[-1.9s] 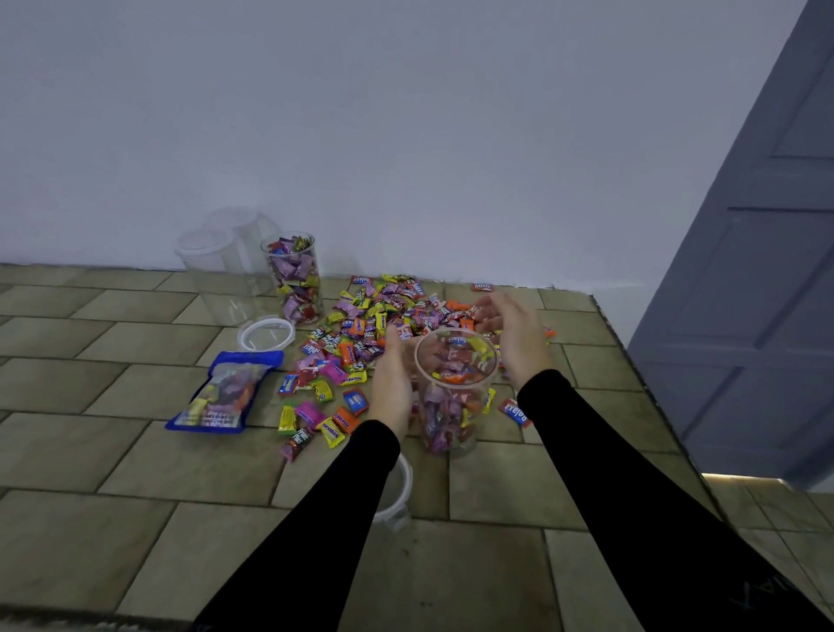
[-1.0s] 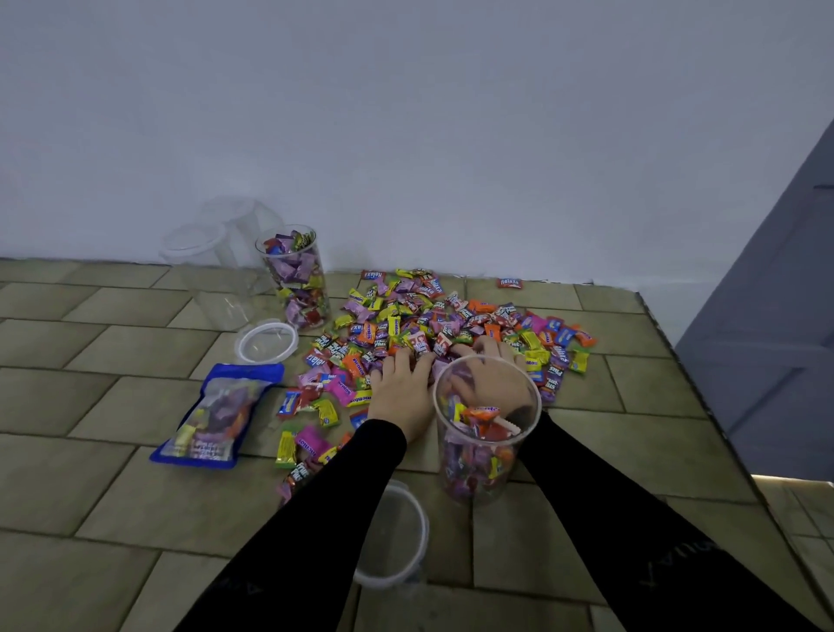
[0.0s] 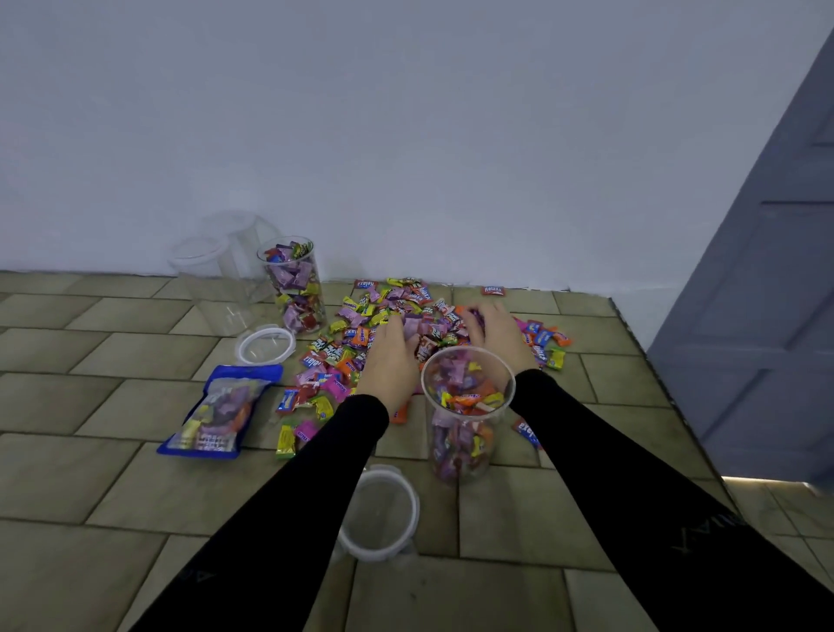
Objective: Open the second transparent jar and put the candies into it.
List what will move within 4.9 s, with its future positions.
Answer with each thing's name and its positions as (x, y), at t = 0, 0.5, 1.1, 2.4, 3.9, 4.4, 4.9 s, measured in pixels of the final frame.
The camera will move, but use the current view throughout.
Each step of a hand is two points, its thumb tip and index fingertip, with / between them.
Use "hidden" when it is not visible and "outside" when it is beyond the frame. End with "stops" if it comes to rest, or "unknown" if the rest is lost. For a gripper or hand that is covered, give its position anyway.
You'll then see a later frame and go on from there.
handful of wrapped candies: (405, 334) (400, 288) (426, 324) hidden hidden hidden hidden
handful of wrapped candies: (474, 322) (505, 289) (490, 311) (480, 327) hidden hidden hidden
handful of wrapped candies: hidden hidden hidden hidden hidden (552, 339) (534, 335)
left hand: (412, 333)/(411, 339) (415, 291)/(413, 298) (448, 322)/(429, 306) (406, 352)/(460, 359) (554, 332)/(575, 311) (556, 400)/(536, 365) (542, 401)/(518, 380)
right hand: (465, 312)/(462, 316) (504, 261)/(491, 269) (491, 288)/(476, 293) (472, 316)/(462, 326) (554, 360)/(549, 359) (565, 375)/(560, 365) (531, 339)/(535, 320)

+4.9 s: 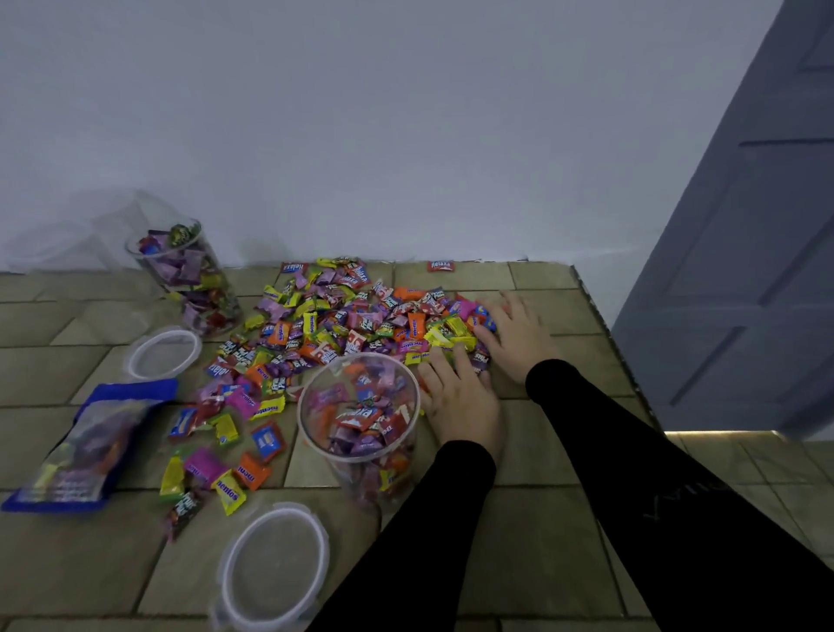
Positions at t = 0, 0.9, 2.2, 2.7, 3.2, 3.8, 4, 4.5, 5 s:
handful of wrapped candies: hidden (443, 357) (295, 341) (284, 329) (285, 343) (354, 406) (354, 406) hidden hidden
handful of wrapped candies: (480, 319) (482, 334) (396, 306) (392, 307) (394, 309) (394, 307) (379, 312) (363, 369) (352, 411)
left hand: (490, 396)/(463, 373) (465, 389)/(479, 397) (293, 343)/(310, 328) (283, 323)/(297, 301) (319, 353)/(297, 326) (274, 348)/(319, 328) (241, 381)/(349, 353) (246, 374)/(355, 354) (265, 368)/(367, 359)
right hand: (476, 324)/(483, 300) (470, 326)/(475, 329) (415, 245)/(390, 312) (419, 248)/(389, 310) (423, 252)/(389, 313) (420, 254)/(389, 313) (397, 257)/(375, 322) (320, 350)/(332, 363) (354, 400)/(333, 401)

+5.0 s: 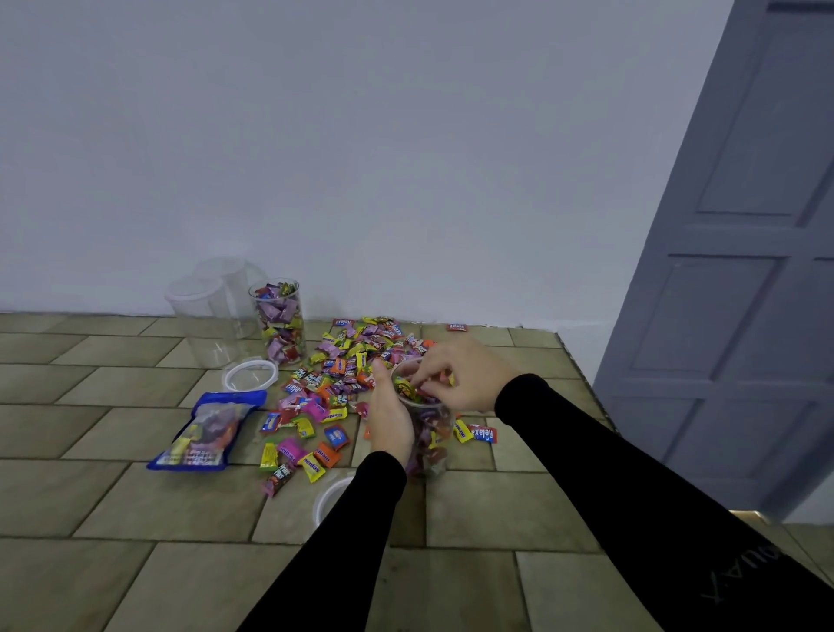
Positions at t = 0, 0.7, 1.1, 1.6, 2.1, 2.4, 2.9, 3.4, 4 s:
handful of wrapped candies: hidden hidden hidden hidden (293, 404) (295, 401) (299, 392) (302, 383) (358, 334)
handful of wrapped candies: hidden hidden hidden (298, 402) (293, 385) (303, 385) (307, 381) (320, 335) (433, 301)
left hand: (378, 354)/(425, 365) (364, 363)/(390, 369) (302, 432)/(292, 412) (302, 420)/(282, 395) (299, 404)/(291, 397) (299, 399)/(290, 393) (298, 404)/(300, 399) (305, 375)/(306, 373) (373, 323)/(369, 315)
right hand: (424, 382)/(409, 384) (389, 347)/(387, 361) (318, 418)/(318, 415) (310, 405)/(305, 383) (296, 386)/(289, 370) (304, 385)/(310, 376) (324, 379)/(316, 369) (333, 345)/(321, 332) (430, 287)/(420, 273)

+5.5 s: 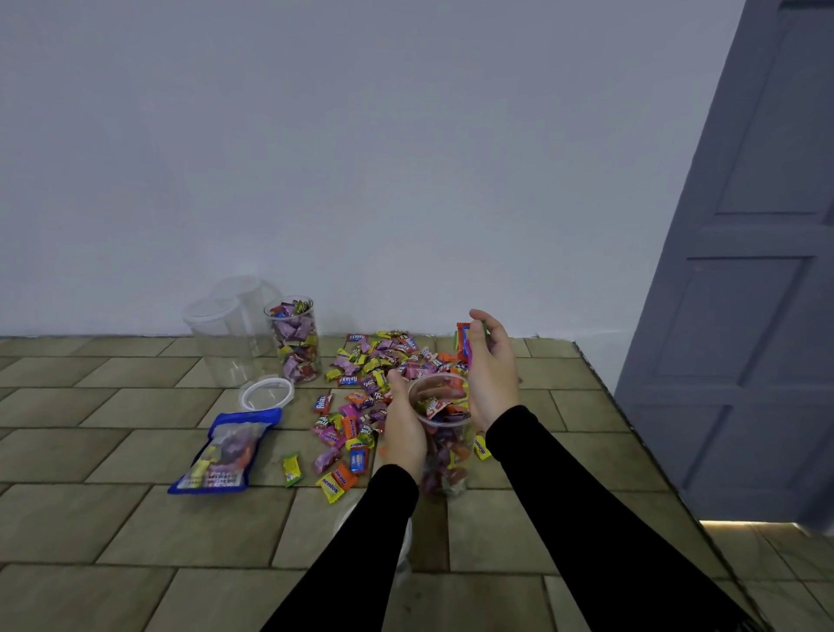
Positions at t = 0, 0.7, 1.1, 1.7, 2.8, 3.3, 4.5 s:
handful of wrapped candies: (468, 341) (449, 351) (454, 348) (458, 358) (430, 401) (441, 409) hidden
left hand: (391, 367)/(454, 382) (394, 364)/(449, 379) (400, 361)/(450, 379) (398, 365)/(446, 380) (401, 365)/(443, 380) (385, 365)/(430, 380) (367, 354)/(345, 339)
right hand: (476, 320)/(467, 312) (449, 328)/(439, 325) (440, 336)/(437, 326) (429, 349)/(427, 340) (430, 407)/(420, 401) (419, 356)/(421, 353) (359, 337)/(348, 333)

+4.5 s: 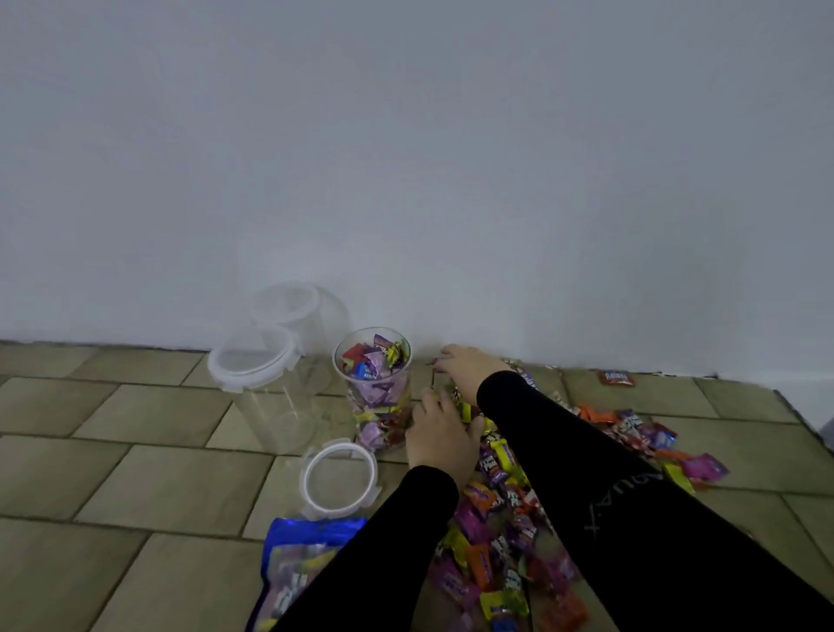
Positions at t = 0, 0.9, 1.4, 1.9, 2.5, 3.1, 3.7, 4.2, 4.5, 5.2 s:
handful of wrapped candies: hidden hidden (463, 412) (499, 410) (640, 479) (754, 610) (790, 623) outside outside hidden
handful of wrapped candies: hidden hidden (488, 395) (537, 369) (686, 424) (745, 486) (733, 481) (731, 487) (729, 499) (728, 604)
left hand: (478, 413)/(439, 381) (456, 421)/(460, 407) (468, 410)/(469, 407) (511, 402)/(516, 413) (641, 470)/(656, 453) (783, 602)/(810, 584) (804, 608)/(826, 589) (744, 613)/(787, 606) (659, 610)/(709, 575) (665, 610)/(686, 555)
right hand: (456, 374)/(436, 362) (485, 381)/(472, 373) (502, 394)/(500, 395) (561, 384)/(555, 385) (739, 465)/(715, 427) (816, 546)/(815, 505) (811, 539)/(800, 498) (810, 545)/(797, 500) (772, 553)/(782, 527) outside

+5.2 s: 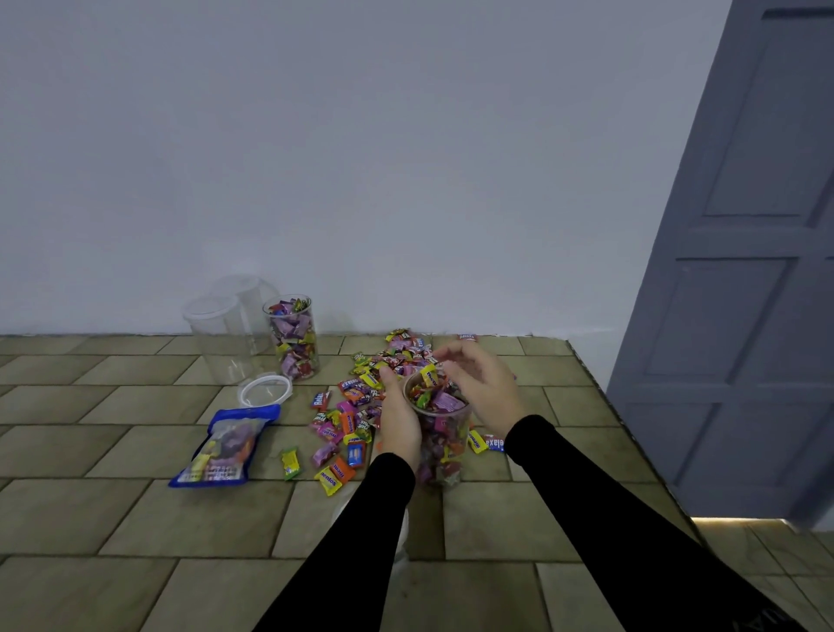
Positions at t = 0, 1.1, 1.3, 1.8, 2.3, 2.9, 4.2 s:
handful of wrapped candies: hidden hidden hidden (396, 371) (401, 369) (390, 344) (422, 387)
handful of wrapped candies: hidden hidden hidden (445, 378) (443, 377) (456, 335) (447, 378)
left hand: (390, 364)/(437, 377) (402, 375)/(410, 375) (415, 395)/(415, 387) (403, 390)/(401, 389) (405, 385)/(404, 381) (402, 344)/(395, 350) (458, 410)/(425, 363)
right hand: (445, 364)/(433, 361) (464, 353)/(461, 355) (456, 387)/(458, 382) (446, 392)/(444, 386) (439, 394)/(437, 372) (443, 345)/(448, 328) (439, 376)/(427, 362)

